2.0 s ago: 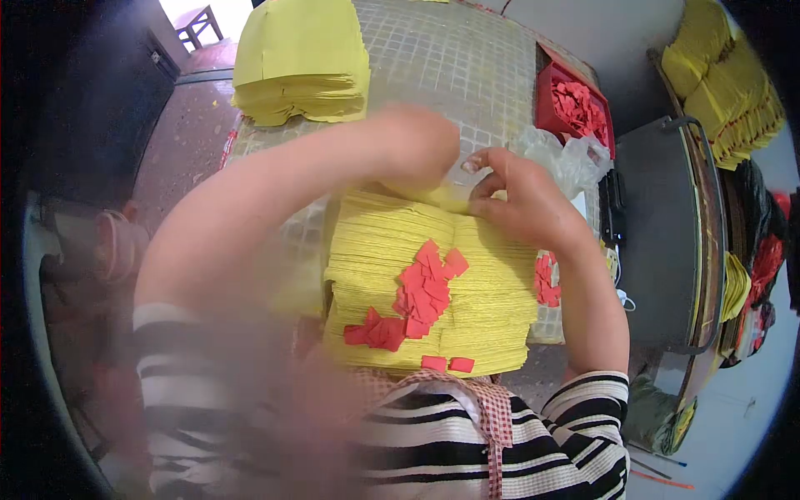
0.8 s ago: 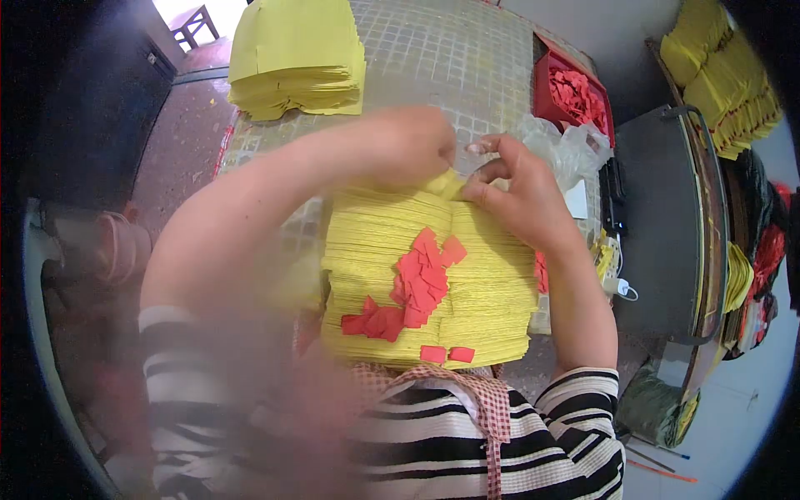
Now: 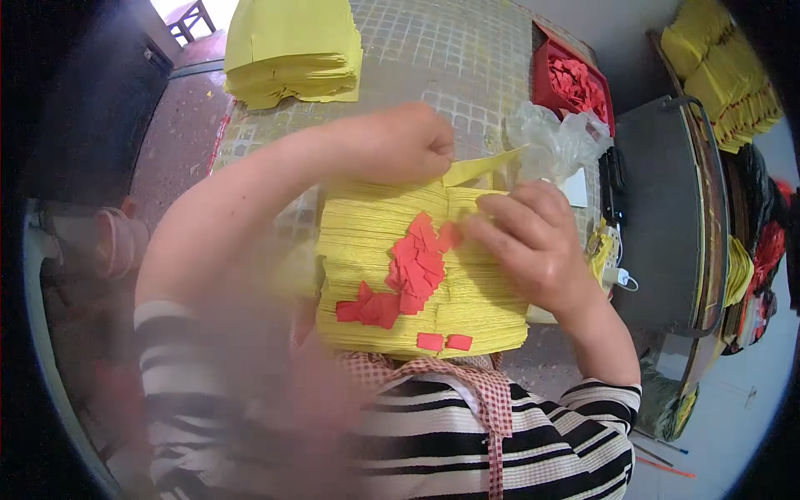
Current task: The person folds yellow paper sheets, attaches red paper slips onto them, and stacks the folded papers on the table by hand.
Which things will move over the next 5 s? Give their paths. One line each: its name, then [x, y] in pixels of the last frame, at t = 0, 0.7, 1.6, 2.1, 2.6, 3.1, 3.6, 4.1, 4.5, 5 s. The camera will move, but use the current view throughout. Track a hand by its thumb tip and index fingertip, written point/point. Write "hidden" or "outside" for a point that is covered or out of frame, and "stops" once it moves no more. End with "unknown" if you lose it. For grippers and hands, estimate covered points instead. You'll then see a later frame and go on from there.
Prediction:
yellow paper sheet: [455, 172] [452, 162] [454, 164] [466, 181] [467, 172] [457, 133] stops
yellow paper sheet: hidden hidden hidden hidden hidden hidden hidden [457, 180] [461, 183] [448, 159]
red paper slip: [450, 234] [477, 162] [447, 151] [451, 139] [457, 125] [463, 107] [454, 110] stops
red paper slip: hidden [446, 239] [455, 235] [469, 228] [469, 228] [469, 228] [469, 228] [469, 228] [476, 218] [474, 129]
left hand: [444, 168]/[431, 167] [443, 151]/[435, 146] [445, 165]/[434, 151] [455, 173]/[445, 160] [456, 165]/[445, 158] [443, 125]/[441, 100] [435, 145]/[419, 147] [448, 167]/[439, 164] [448, 168]/[437, 164] [430, 151]/[423, 149]
right hand: [494, 243]/[479, 219] [480, 182]/[490, 161] [502, 262]/[474, 203] [478, 168]/[479, 119] [482, 165]/[490, 131] [461, 172]/[469, 166] [469, 177]/[470, 149] [478, 173]/[482, 151] [498, 244]/[492, 219] [478, 171]/[483, 128]

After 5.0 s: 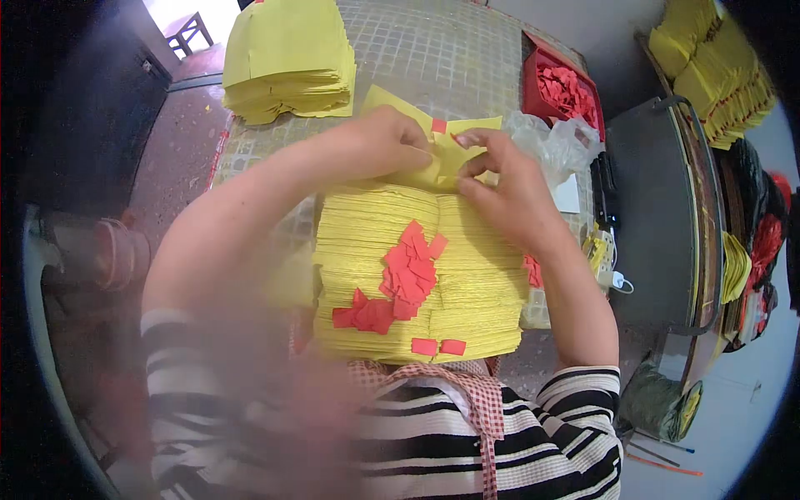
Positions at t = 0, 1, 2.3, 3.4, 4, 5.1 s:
yellow paper sheet: [438, 170] [432, 174] [444, 178] [421, 129] stops
red paper slip: [461, 140] [450, 159] hidden [427, 103] stops
red paper slip: hidden hidden hidden hidden [467, 220] [445, 178]
left hand: [420, 163]/[414, 161] [436, 158]/[428, 153] [445, 165]/[433, 163] [438, 183]/[425, 174] [429, 184]/[425, 181] [443, 175]/[436, 167]
right hand: [465, 181]/[469, 139] [463, 180]/[454, 156] [465, 179]/[473, 154] [459, 183]/[463, 161] [479, 240]/[481, 222] [466, 178]/[468, 153]

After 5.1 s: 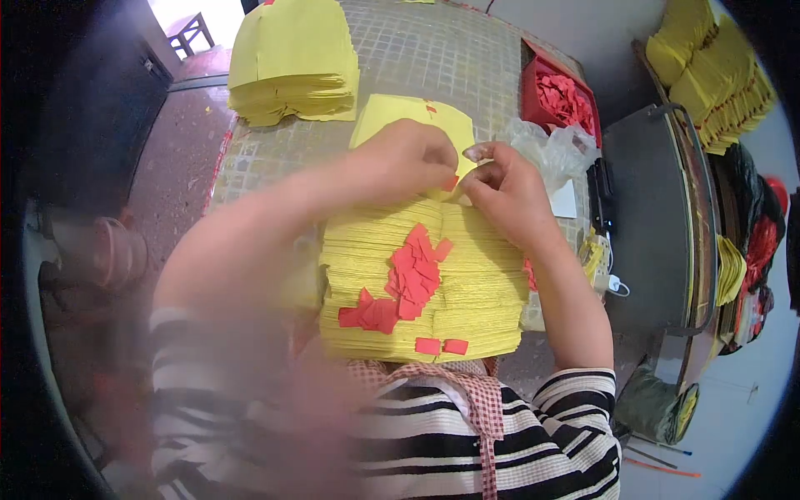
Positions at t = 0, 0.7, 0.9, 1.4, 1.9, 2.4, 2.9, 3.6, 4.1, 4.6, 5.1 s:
yellow paper sheet: [444, 192] [458, 195] [442, 184] [442, 162] [439, 135] [439, 135] [439, 135] [439, 135] [439, 135] [439, 135] hidden
yellow paper sheet: hidden hidden hidden hidden hidden [452, 193] [444, 184] [446, 190] [438, 181] [450, 153] [427, 130]
red paper slip: [450, 182] [459, 187] [456, 173] [449, 139] [440, 104] [440, 104] [440, 104] [440, 104] [440, 104] [440, 104] hidden
red paper slip: [442, 250] [442, 250] [442, 250] [442, 250] [442, 250] [442, 251] [458, 168] [451, 179] [448, 158] [445, 137] [431, 101]
left hand: [447, 179]/[440, 171] [446, 192]/[439, 183] [447, 167]/[446, 154] [433, 170]/[432, 154] [443, 180]/[434, 171] [432, 186]/[425, 184] [439, 167]/[434, 164] [445, 175]/[442, 169] [448, 159]/[447, 146] [435, 165]/[431, 152] [440, 182]/[428, 177]
right hand: [469, 183]/[470, 159] [467, 186]/[473, 157] [464, 192]/[470, 171] [449, 183]/[458, 172] [464, 178]/[465, 152] [473, 267]/[459, 246] [463, 190]/[463, 176] [468, 181]/[470, 156] [461, 188]/[467, 168] [452, 180]/[460, 169] [464, 183]/[465, 163]

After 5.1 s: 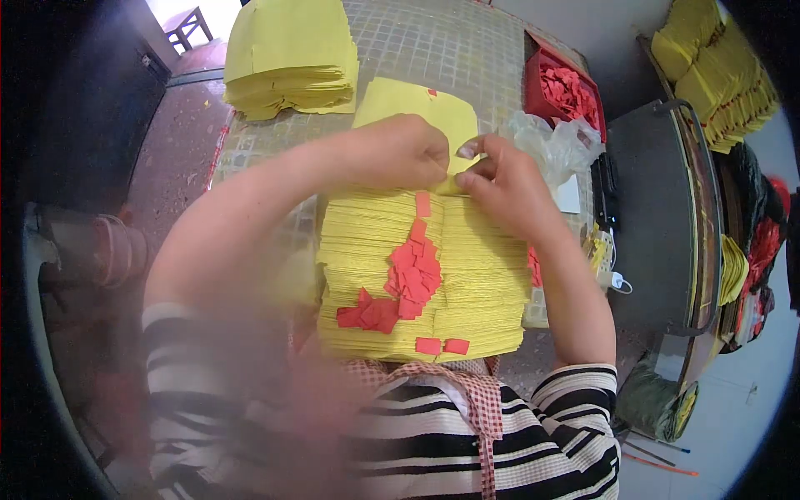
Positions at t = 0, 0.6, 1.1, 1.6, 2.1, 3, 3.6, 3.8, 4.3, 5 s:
yellow paper sheet: hidden [448, 182] [438, 185] [447, 186] [452, 195] [442, 175] [430, 123] stops
red paper slip: hidden hidden [451, 166] [451, 171] [448, 167] [443, 160] [435, 134] [432, 126] [425, 104] [425, 104]
red paper slip: [422, 204] [422, 204] [422, 204] [422, 204] [422, 204] [422, 204] [422, 204] [422, 204] [422, 204] [496, 252]
red paper slip: hidden hidden hidden hidden hidden [477, 220] [469, 241] stops
left hand: [441, 177]/[429, 171] [429, 179]/[426, 174] [440, 173]/[435, 164] [447, 167]/[441, 162] [441, 187]/[435, 175] [434, 158]/[429, 143] [434, 231]/[429, 212] [444, 216]/[450, 190] [436, 184]/[428, 176] [496, 235]/[495, 221]
right hand: [466, 178]/[467, 158] [472, 226]/[470, 202] [458, 187]/[456, 172] [471, 178]/[476, 151] [471, 180]/[476, 151] [487, 222]/[488, 199] [514, 232]/[521, 206] [509, 203]/[511, 186] [481, 187]/[466, 166] [517, 171]/[516, 151]

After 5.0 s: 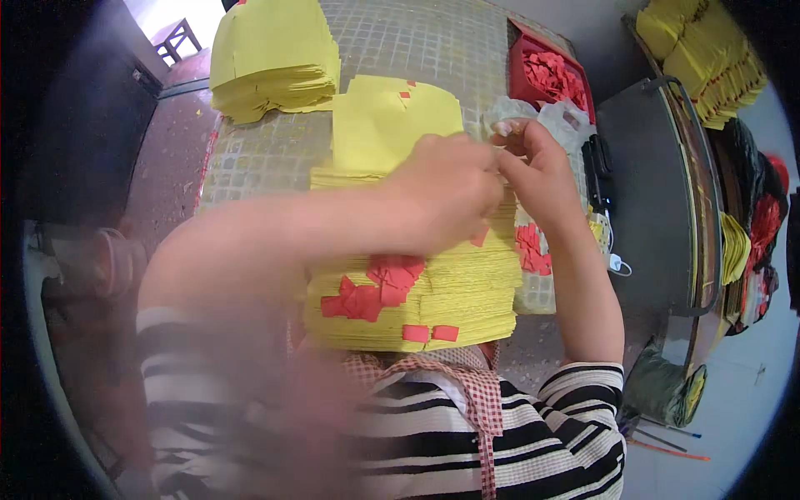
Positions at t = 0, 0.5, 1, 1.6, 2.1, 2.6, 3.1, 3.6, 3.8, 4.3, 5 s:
yellow paper sheet: hidden hidden [404, 156] [426, 169] [414, 169] [418, 158] [427, 161] [425, 166] [432, 160] [410, 144] [422, 128]
red paper slip: [428, 225] [428, 225] [428, 225] [427, 222] [446, 160] [427, 152] [430, 159] hidden hidden hidden [417, 117]
left hand: [478, 216]/[476, 202] [410, 140]/[402, 135] [404, 155]/[394, 149] [413, 166]/[409, 165] [418, 155]/[413, 149] [421, 164]/[407, 157] [425, 161]/[413, 152] [424, 165]/[424, 157] [426, 168]/[421, 161] [424, 113]/[416, 104] [425, 161]/[404, 157]
right hand: [497, 152]/[496, 132] [451, 193]/[439, 179] [440, 162]/[444, 141] [457, 234]/[444, 209] [449, 178]/[448, 166] [443, 162]/[447, 138] [441, 224]/[443, 193] [461, 153]/[460, 121] [454, 161]/[453, 130] [430, 196]/[441, 189] [445, 158]/[447, 137]

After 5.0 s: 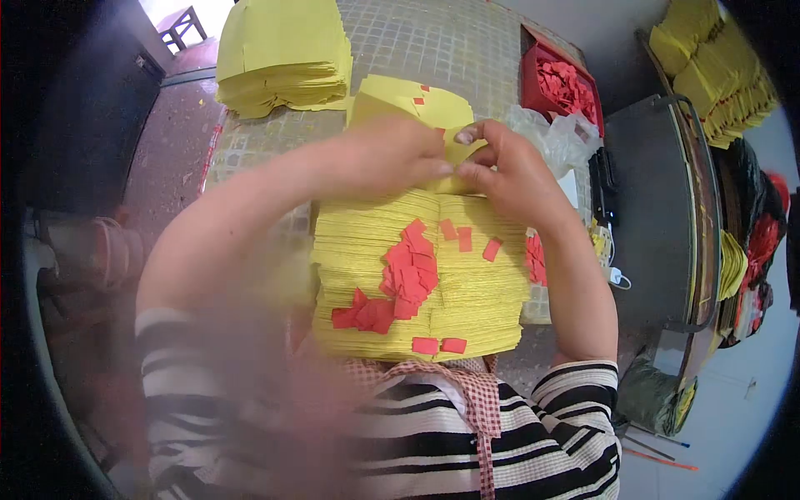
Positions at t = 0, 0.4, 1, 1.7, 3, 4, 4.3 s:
yellow paper sheet: hidden [448, 182] [437, 172] [446, 180] [430, 178] [441, 180] [445, 168]
red paper slip: [465, 239] [467, 207] [468, 167] [461, 117] [443, 158] stops
left hand: [442, 172]/[420, 166] [430, 176]/[426, 172] [424, 160]/[422, 156] [437, 168]/[434, 157] [430, 160]/[426, 153] [430, 175]/[420, 170] [426, 179]/[418, 168]
right hand: [462, 171]/[464, 149] [479, 238]/[464, 221] [471, 198]/[468, 167] [466, 173]/[471, 123] [452, 182]/[446, 167] [462, 160]/[471, 134] [471, 227]/[460, 208]

